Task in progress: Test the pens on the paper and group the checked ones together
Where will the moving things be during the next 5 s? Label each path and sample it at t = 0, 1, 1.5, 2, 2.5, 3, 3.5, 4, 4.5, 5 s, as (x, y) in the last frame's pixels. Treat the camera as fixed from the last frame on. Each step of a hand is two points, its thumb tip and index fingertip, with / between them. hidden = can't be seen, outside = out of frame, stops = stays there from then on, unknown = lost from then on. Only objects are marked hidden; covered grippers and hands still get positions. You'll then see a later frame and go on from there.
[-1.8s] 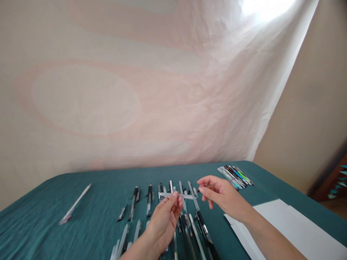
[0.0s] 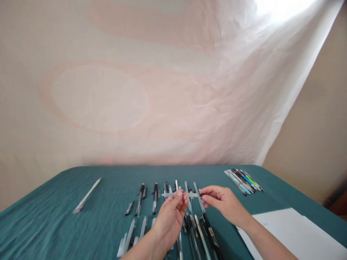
left hand: (181, 196)/(180, 192) (182, 195)/(182, 193) (184, 198)/(183, 194) (186, 198)/(185, 195) stops
right hand: (204, 197)/(200, 194) (202, 199)/(198, 198) (203, 195)/(203, 208) (203, 199)/(205, 207) (203, 202)/(206, 207) (204, 199)/(206, 205) (203, 199)/(206, 211) stops

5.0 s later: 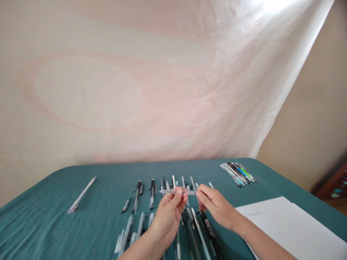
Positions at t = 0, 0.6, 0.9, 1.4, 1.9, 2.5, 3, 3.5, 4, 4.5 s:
translucent gel pen: (179, 192) (178, 193) (179, 193) (202, 187) (274, 195) (291, 208) stops
small black pen end plug: hidden hidden hidden (221, 192) (299, 201) (316, 209) (311, 205) stops
left hand: (181, 193)/(182, 190) (180, 193)/(180, 191) (180, 193)/(181, 190) (195, 206)/(193, 195) (190, 207)/(185, 191) (194, 207)/(189, 193) (209, 218)/(208, 227) (212, 224)/(210, 233) stops
right hand: (199, 193)/(201, 205) (197, 193)/(200, 205) (197, 194)/(201, 206) (209, 191)/(198, 179) (267, 192)/(261, 190) (271, 207)/(268, 207) (271, 209)/(273, 214) stops

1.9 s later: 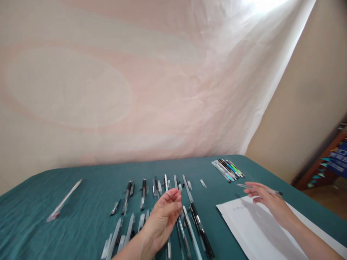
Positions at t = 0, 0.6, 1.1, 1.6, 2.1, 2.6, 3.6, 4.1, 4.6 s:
translucent gel pen: (259, 189) (273, 200) (272, 200) (271, 200) (273, 201) (273, 201) (274, 200) (227, 190) (208, 188)
small black pen end plug: (280, 194) (294, 201) (290, 197) (289, 197) (291, 197) (291, 197) (295, 197) (233, 199) (231, 204)
left hand: (180, 206)/(175, 191) (184, 206)/(179, 192) (198, 216)/(197, 225) (200, 222)/(199, 231) (200, 222)/(199, 232) (201, 223)/(199, 234) (199, 222)/(196, 233) (184, 211)/(183, 225) (176, 212)/(176, 226)
right hand: (253, 187)/(248, 185) (256, 201)/(254, 200) (257, 202)/(258, 207) (257, 203)/(259, 208) (258, 203)/(260, 207) (257, 203)/(259, 208) (258, 200)/(260, 206) (217, 189)/(215, 185) (204, 185)/(203, 185)

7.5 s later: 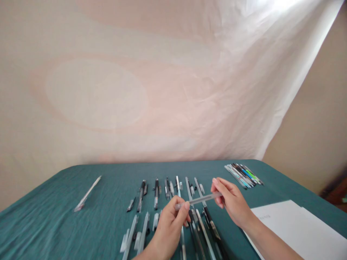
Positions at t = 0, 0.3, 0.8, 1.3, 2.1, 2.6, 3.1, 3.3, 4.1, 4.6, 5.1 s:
translucent gel pen: (200, 200) (196, 204) (193, 205) (195, 202) (226, 171) (236, 174) (236, 174) (234, 178) stops
clear pen cap: (181, 206) (180, 207) (179, 207) (179, 204) (212, 164) (226, 168) (225, 168) (226, 167) hidden hidden hidden
left hand: (188, 204)/(187, 215) (188, 207)/(185, 213) (187, 207)/(184, 213) (185, 205)/(184, 212) (195, 217)/(193, 208) (195, 222)/(196, 213) (195, 222)/(196, 218) (195, 223)/(196, 220) (192, 227)/(195, 223) stops
right hand: (214, 181)/(213, 194) (211, 185)/(210, 199) (210, 187)/(211, 203) (209, 185)/(209, 200) (233, 181)/(233, 187) (239, 182)/(241, 185) (240, 183)/(242, 183) (238, 182)/(237, 179) (210, 191)/(206, 193) (201, 186)/(200, 184) (200, 190)/(199, 185)

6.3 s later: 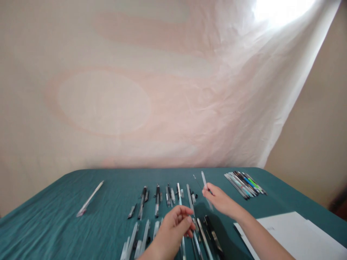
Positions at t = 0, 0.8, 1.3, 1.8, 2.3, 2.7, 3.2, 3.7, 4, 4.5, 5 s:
translucent gel pen barrel: (207, 188) (184, 207) (155, 182) (160, 186) (166, 193) (178, 203) (176, 199) (178, 203) stops
left hand: (193, 219)/(193, 215) (184, 205)/(184, 208) (151, 182)/(152, 182) (156, 185)/(157, 187) (162, 192)/(162, 194) (175, 202)/(175, 203) (171, 201)/(172, 200) (174, 204)/(174, 203) stops
right hand: (204, 190)/(206, 197) (185, 231)/(186, 235) (194, 215)/(192, 217) (196, 211)/(194, 216) (199, 213)/(198, 220) (195, 213)/(194, 205) (199, 194)/(199, 199) (201, 199)/(195, 194) (199, 198)/(195, 198) (198, 206)/(195, 206) (200, 207)/(195, 206)

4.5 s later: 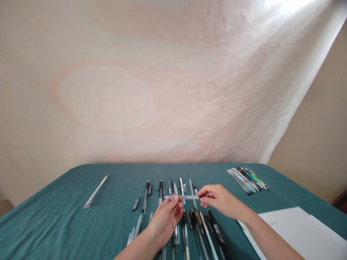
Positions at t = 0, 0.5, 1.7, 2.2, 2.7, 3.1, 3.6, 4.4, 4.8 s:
right hand: (202, 199)/(198, 199) (203, 201)/(199, 200) (199, 198)/(196, 197) (199, 193)/(199, 201) (199, 192)/(199, 203) (199, 195)/(201, 202) (197, 198)/(201, 205) (198, 203)/(199, 203) (196, 202)/(200, 208)

